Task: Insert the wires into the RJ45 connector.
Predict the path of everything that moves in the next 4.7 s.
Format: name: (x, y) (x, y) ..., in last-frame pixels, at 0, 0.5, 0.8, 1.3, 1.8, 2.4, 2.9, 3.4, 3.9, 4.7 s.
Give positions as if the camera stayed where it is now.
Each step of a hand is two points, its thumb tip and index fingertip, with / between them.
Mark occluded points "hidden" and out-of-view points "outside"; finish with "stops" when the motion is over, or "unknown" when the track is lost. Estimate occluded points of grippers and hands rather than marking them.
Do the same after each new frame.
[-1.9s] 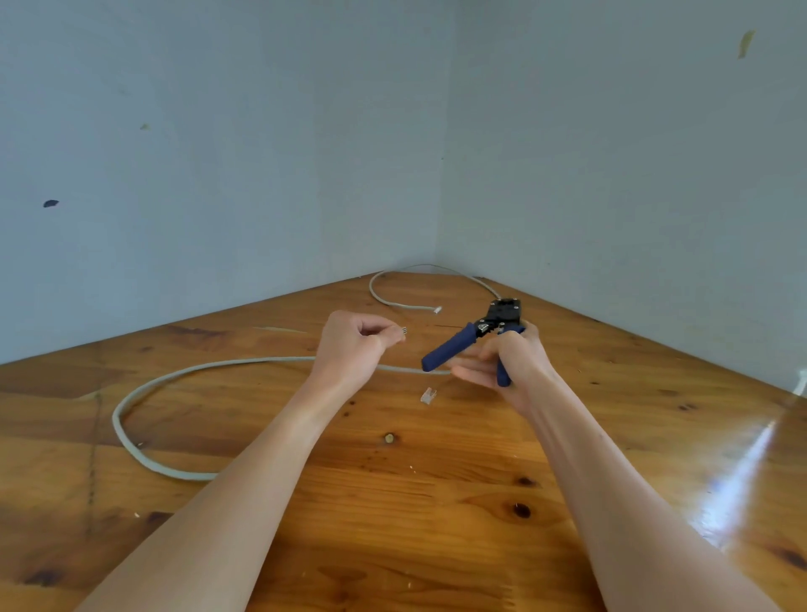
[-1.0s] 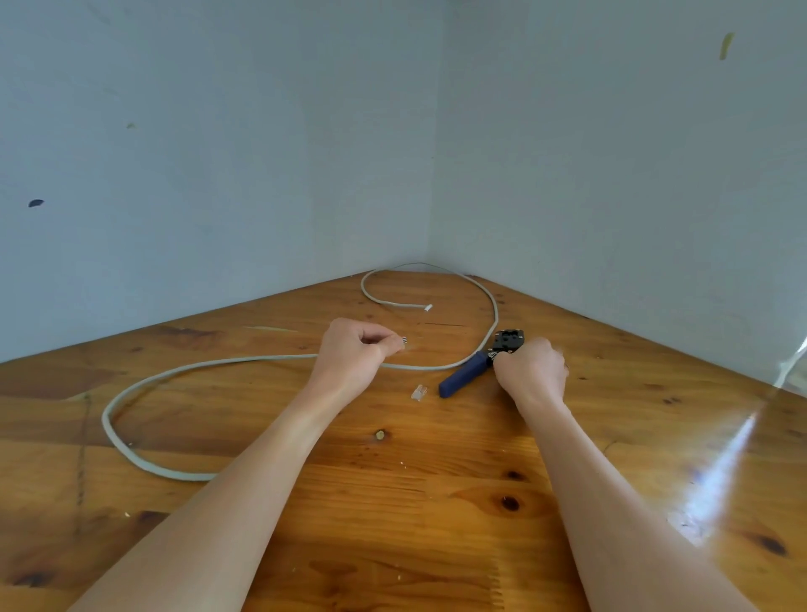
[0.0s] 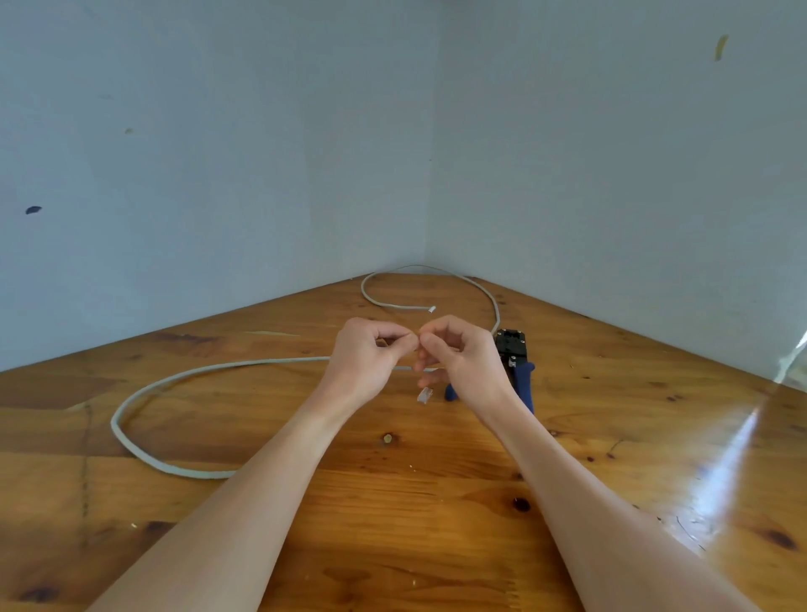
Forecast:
clear RJ45 connector: (424, 395) (424, 395) (424, 395) (424, 395) (424, 395) (424, 395) (424, 395) (422, 397) (424, 344) (421, 336)
left hand: (416, 336)/(427, 342) (411, 338)/(416, 343) (411, 332)/(418, 346) (412, 329)/(419, 339) (406, 340)/(414, 345) (412, 349)/(421, 352) (404, 348)/(412, 351) (403, 346)/(409, 350) (401, 333)/(407, 337) (408, 328)/(416, 333)
right hand: (425, 336)/(416, 341) (422, 335)/(418, 344) (424, 328)/(410, 339) (416, 328)/(410, 329) (421, 340)/(411, 347) (425, 347)/(414, 352) (435, 346)/(418, 348) (427, 395)/(409, 393) (427, 348)/(411, 334) (421, 335)/(410, 337)

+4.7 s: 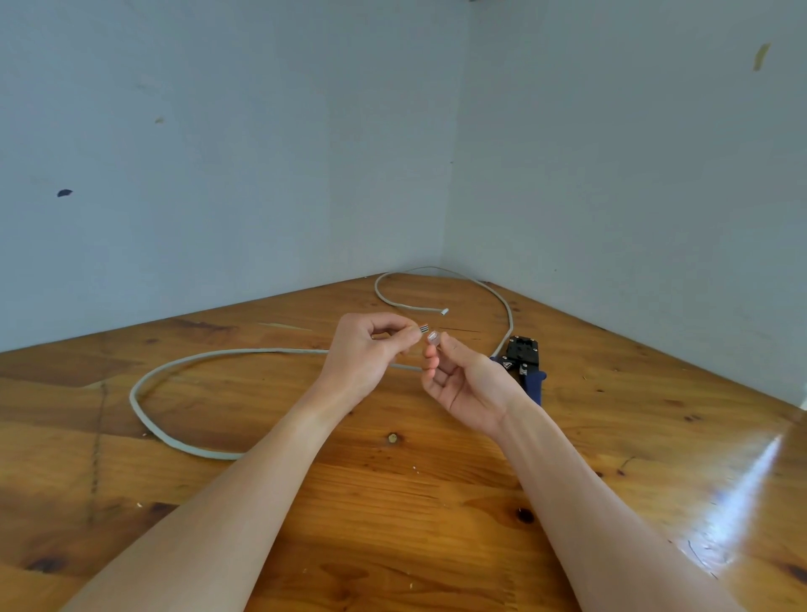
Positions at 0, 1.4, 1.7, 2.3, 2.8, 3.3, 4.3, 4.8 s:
clear RJ45 connector: (432, 337) (423, 343) (423, 344) (423, 349) (423, 354) (424, 353) stops
left hand: (420, 328)/(427, 334) (415, 344)/(417, 352) (417, 344)/(419, 352) (418, 347)/(419, 353) (419, 351)/(420, 358) (413, 351)/(418, 354) (406, 343)/(415, 347) (408, 344)/(418, 349)
right hand: (432, 336)/(421, 338) (429, 331)/(423, 342) (428, 333)/(422, 345) (427, 338)/(424, 351) (424, 344)/(419, 356) (430, 341)/(424, 352) (425, 348)/(419, 338) (425, 350)/(420, 341)

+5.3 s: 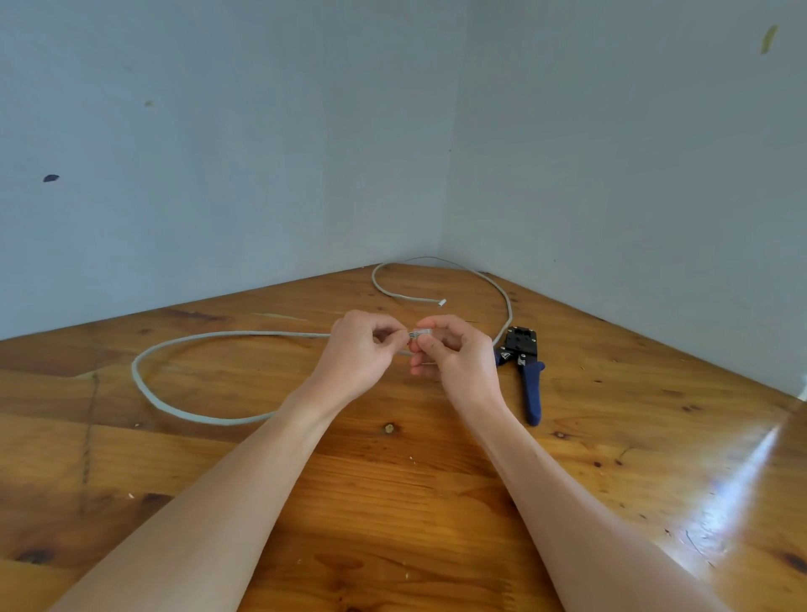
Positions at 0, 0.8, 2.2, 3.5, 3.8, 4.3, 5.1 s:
left hand: (407, 332)/(417, 339) (410, 336)/(416, 345) (406, 339)/(416, 357) (406, 329)/(417, 321) (405, 328)/(414, 319) (401, 323)/(408, 331) (403, 329)/(410, 338)

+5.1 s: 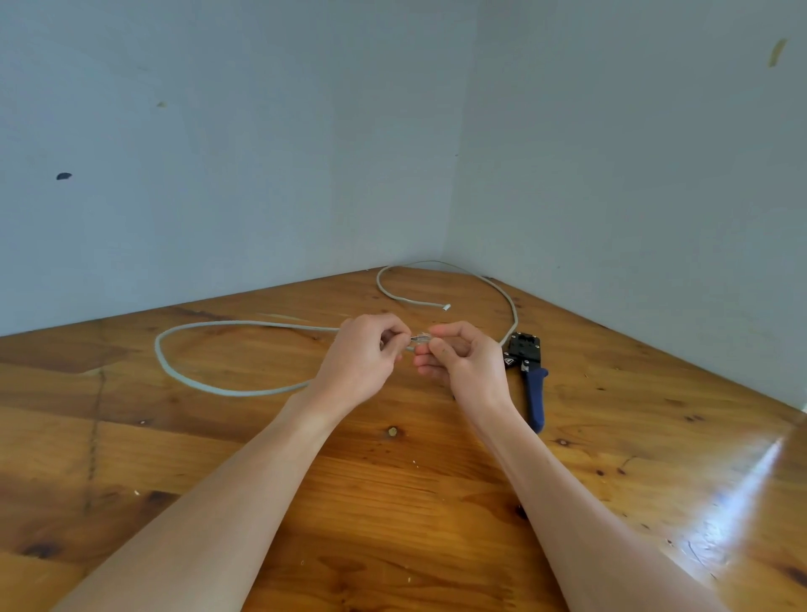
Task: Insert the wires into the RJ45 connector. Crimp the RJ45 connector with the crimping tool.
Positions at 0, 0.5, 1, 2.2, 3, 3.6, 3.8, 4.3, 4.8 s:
blue-handled crimping tool: (521, 365) (521, 365) (521, 365) (521, 365) (505, 358) (490, 342) (456, 332) (439, 325) (459, 323)
clear RJ45 connector: (424, 338) (424, 339) (426, 340) (427, 338) (427, 332) (430, 316) (430, 311) (428, 305) (418, 285)
left hand: (409, 333)/(415, 342) (413, 335)/(419, 343) (416, 337)/(423, 348) (429, 344)/(432, 333) (410, 342)/(415, 360) (412, 333)/(414, 354) (431, 335)/(420, 346) (422, 340)/(408, 351) (416, 304)/(412, 282)
right hand: (433, 341)/(428, 332) (426, 344)/(422, 331) (430, 343)/(423, 335) (437, 338)/(436, 330) (510, 372)/(520, 342) (505, 367)/(505, 317) (480, 361)/(471, 309) (439, 341)/(465, 318) (433, 365)/(418, 324)

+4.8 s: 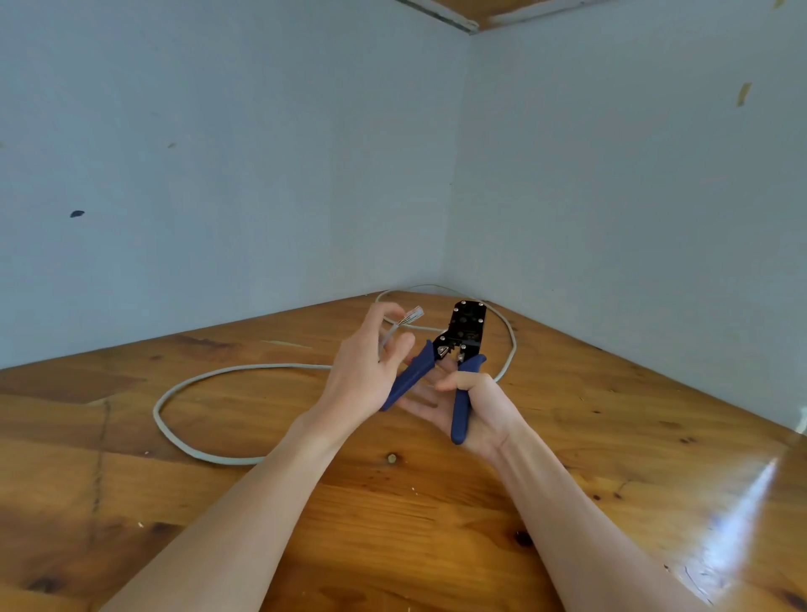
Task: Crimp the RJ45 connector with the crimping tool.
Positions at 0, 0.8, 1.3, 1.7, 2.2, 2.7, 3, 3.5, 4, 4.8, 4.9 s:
blue-handled crimping tool: (454, 351) (457, 338) (449, 338) (448, 336) (449, 334) (444, 334) (444, 333) (435, 331) (429, 338) (438, 332) (439, 332)
gray network cable: (313, 366) (271, 348) (303, 370) (304, 385) (304, 388) (301, 388) (304, 386) (325, 351) (265, 334) (308, 361) (308, 361)
clear RJ45 connector: (415, 313) (429, 284) (445, 285) (445, 281) (441, 280) (437, 279) (435, 279) hidden hidden (423, 279) (423, 278)
left hand: (413, 331)/(409, 311) (420, 279)/(418, 279) (431, 283)/(415, 295) (428, 284)/(407, 295) (432, 279)/(416, 293) (434, 277)/(408, 292) (409, 281)/(406, 297) (403, 289)/(410, 301) (392, 300)/(391, 325) (404, 266)/(412, 278) (404, 269)/(414, 279)
right hand: (430, 391)/(415, 350) (438, 394)/(426, 344) (435, 392)/(419, 350) (436, 386)/(416, 358) (452, 385)/(432, 357) (448, 384)/(429, 356) (444, 380)/(430, 346) (444, 375)/(432, 324) (445, 384)/(445, 321) (442, 386)/(425, 364) (441, 384)/(422, 363)

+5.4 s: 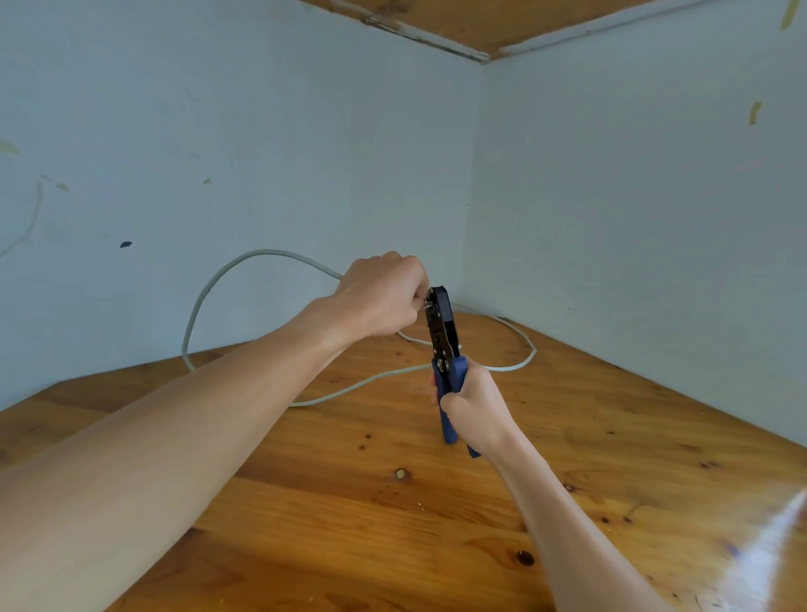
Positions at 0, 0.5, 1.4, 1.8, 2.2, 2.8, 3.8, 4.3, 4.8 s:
gray network cable: (322, 399) (337, 368) (372, 365) (370, 365) (371, 365) (371, 367) (359, 364) stops
left hand: (411, 294)/(420, 304) (409, 314)/(415, 330) (405, 327)/(412, 331) (407, 324)/(414, 324) (402, 327)/(411, 327) (401, 329)/(410, 331) (407, 325)/(413, 330) (408, 321)/(417, 327) (415, 320)/(424, 324)
right hand: (452, 395)/(436, 382) (448, 384)/(432, 365) (452, 404)/(437, 368) (450, 398)/(435, 364) (451, 399)/(434, 366) (452, 400)/(434, 363) (450, 396)/(432, 358) (451, 396)/(433, 355) (461, 395)/(440, 344)

